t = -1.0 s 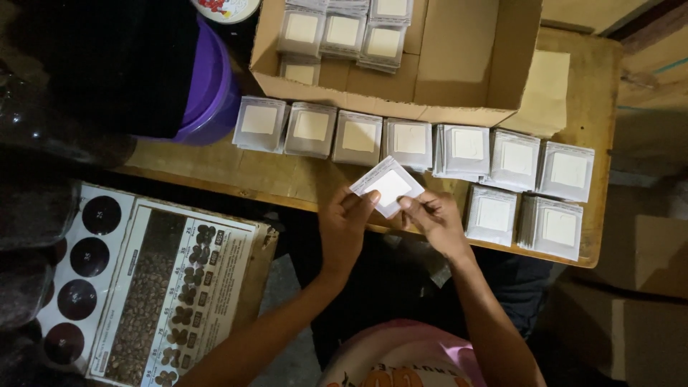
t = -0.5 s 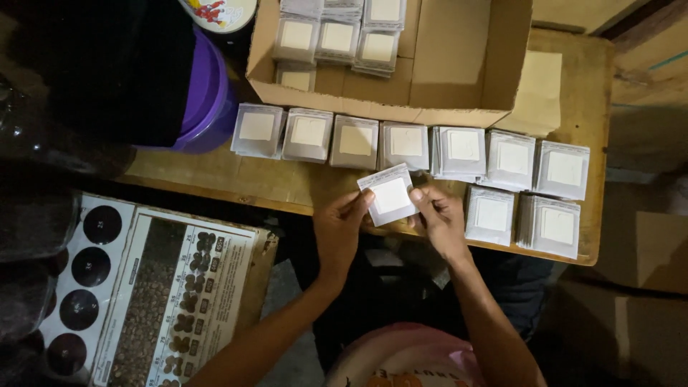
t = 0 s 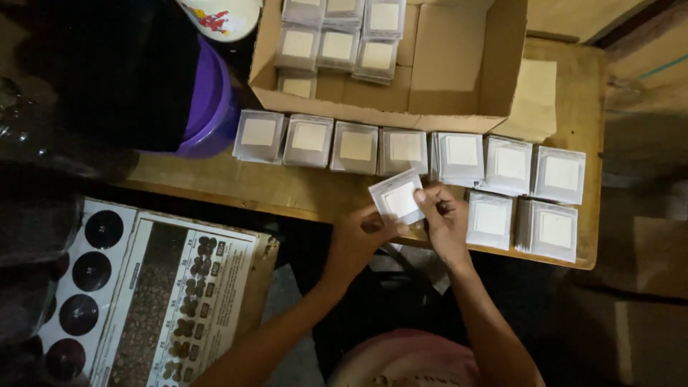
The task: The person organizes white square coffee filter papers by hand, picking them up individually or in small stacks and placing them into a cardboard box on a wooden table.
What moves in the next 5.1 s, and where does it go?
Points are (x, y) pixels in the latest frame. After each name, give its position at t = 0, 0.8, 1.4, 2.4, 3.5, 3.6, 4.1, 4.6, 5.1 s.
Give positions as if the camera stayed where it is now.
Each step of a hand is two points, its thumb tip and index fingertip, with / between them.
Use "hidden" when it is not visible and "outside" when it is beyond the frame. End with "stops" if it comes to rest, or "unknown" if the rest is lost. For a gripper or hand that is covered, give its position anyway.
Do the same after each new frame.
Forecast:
small stack of white square coffee filters: (399, 199) (394, 202) (405, 195) (556, 233) (487, 219) (488, 220) (482, 218) (482, 218) (493, 222)
left hand: (409, 221)/(399, 220) (377, 197)/(378, 204) (407, 216)/(389, 232) (491, 255)/(480, 226) (499, 258)/(506, 229) (499, 257)/(506, 228) (511, 258)/(503, 222) (499, 256)/(499, 222) (479, 242)/(479, 217)
right hand: (419, 188)/(419, 200) (417, 194)/(414, 199) (405, 200)/(411, 200) (613, 265)/(622, 249) (552, 247)/(566, 221) (551, 249)/(567, 223) (514, 257)/(528, 219) (520, 260)/(521, 226) (534, 249)/(539, 215)

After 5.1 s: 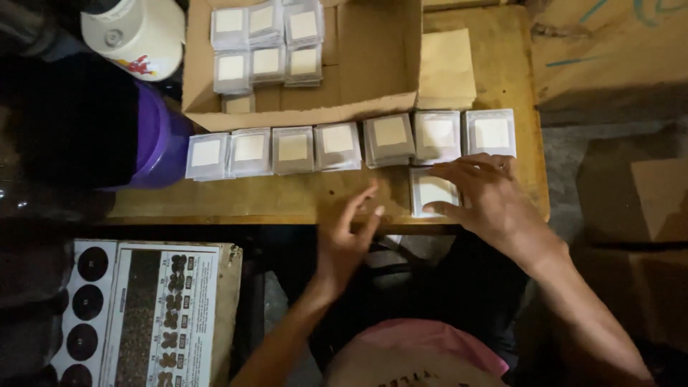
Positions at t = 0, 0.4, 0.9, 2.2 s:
left hand: (385, 209)/(378, 185) (244, 120)/(236, 97) (194, 86)/(205, 72) (179, 85)/(175, 58)
right hand: (434, 205)/(432, 173) (384, 138)/(382, 124) (255, 96)/(257, 88) (227, 96)/(230, 105)

